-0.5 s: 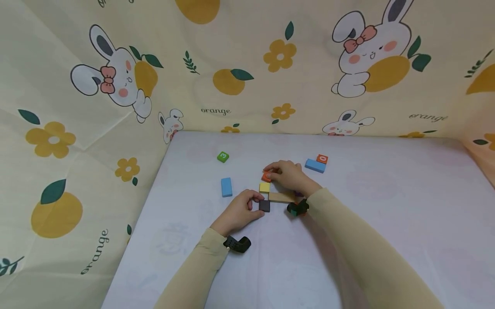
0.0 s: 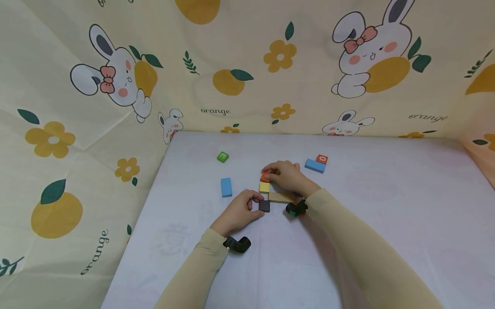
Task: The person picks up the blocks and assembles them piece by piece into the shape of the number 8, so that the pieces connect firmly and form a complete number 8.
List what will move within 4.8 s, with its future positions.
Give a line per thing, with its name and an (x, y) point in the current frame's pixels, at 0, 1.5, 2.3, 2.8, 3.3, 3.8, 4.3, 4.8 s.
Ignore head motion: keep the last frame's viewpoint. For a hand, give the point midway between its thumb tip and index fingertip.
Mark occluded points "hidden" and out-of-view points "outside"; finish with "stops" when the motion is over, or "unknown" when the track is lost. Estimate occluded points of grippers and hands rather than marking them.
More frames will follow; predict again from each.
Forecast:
light blue rectangular block: (315, 166) (315, 168) (314, 170) (314, 170) (316, 162) (315, 162) (291, 163) (284, 167)
right hand: (268, 174) (322, 170) (327, 171) (326, 171) (327, 166) (325, 164) (301, 163) (292, 164)

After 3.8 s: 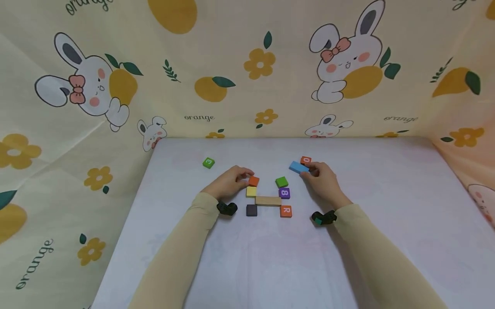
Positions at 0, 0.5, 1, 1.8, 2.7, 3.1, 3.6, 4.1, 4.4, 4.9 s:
light blue rectangular block: (299, 167) (275, 168) (268, 172) stops
right hand: (308, 169) (285, 169) (277, 170) (274, 172) (287, 178) stops

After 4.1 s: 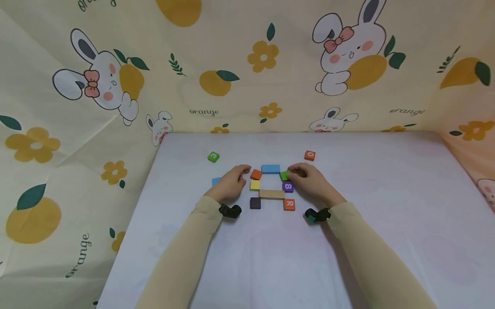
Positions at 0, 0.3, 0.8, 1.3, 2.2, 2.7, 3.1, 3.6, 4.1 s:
left hand: (253, 173) (253, 174) (253, 175) (235, 174) (223, 178) (218, 168) (217, 159) stops

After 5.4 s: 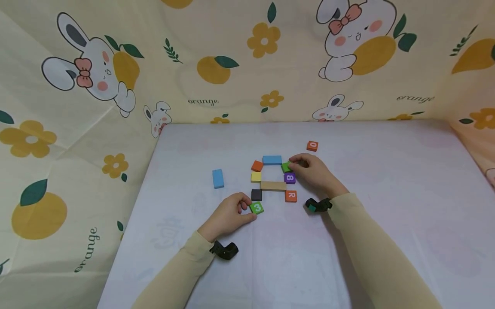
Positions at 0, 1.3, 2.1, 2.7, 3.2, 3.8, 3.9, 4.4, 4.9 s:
orange block with letter O: (312, 146) (312, 146) (312, 146) (313, 144) (311, 148) (316, 162) (316, 166) (296, 201) (290, 209)
right hand: (294, 163) (294, 163) (293, 163) (316, 143) (316, 148) (319, 163) (319, 169) (300, 203) (297, 212)

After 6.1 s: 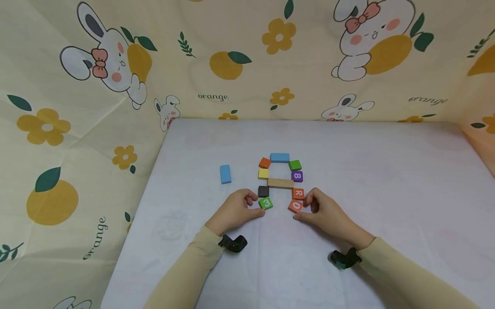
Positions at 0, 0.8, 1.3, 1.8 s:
light blue rectangular block: (225, 173) (226, 173) (226, 173) (244, 183)
left hand: (264, 204) (231, 178) (229, 178) (241, 187)

